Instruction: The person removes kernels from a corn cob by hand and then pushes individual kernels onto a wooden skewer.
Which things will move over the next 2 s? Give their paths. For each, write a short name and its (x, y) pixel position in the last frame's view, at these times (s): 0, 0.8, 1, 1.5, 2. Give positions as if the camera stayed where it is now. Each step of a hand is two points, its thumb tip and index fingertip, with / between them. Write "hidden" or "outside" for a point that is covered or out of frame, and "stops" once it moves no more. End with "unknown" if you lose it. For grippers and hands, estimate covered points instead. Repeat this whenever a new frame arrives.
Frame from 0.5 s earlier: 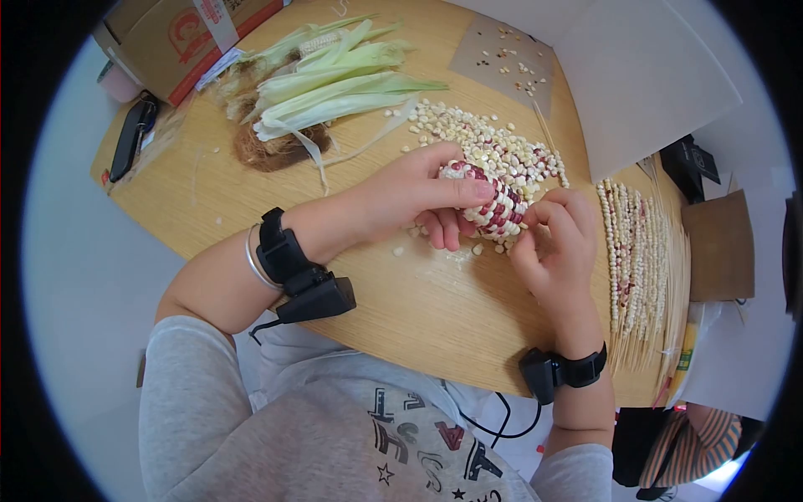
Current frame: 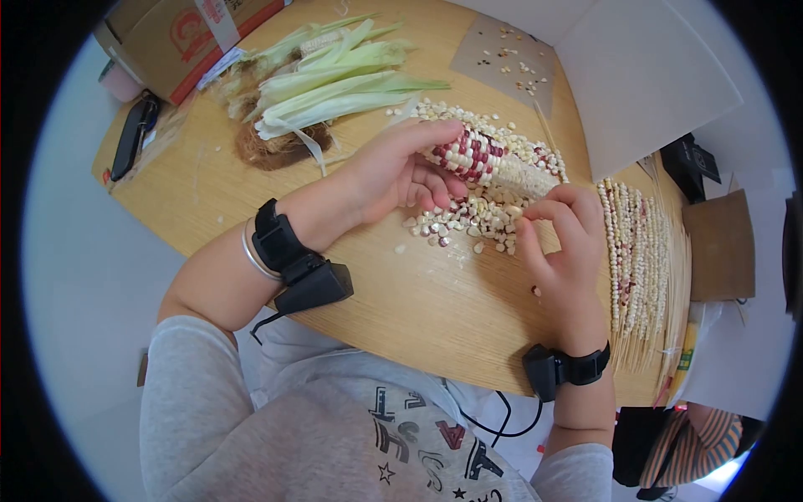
partly shelled purple and white corn cob: (492, 163) (482, 140) (484, 142) (488, 145) (498, 169)
left hand: (448, 123)/(466, 159) (424, 102)/(446, 136) (427, 103)/(448, 139) (430, 107)/(453, 145) (447, 125)/(468, 162)
right hand: (529, 223)/(535, 214) (525, 232)/(518, 226) (467, 309)/(445, 300) (445, 313)/(412, 296) (542, 210)/(559, 173)

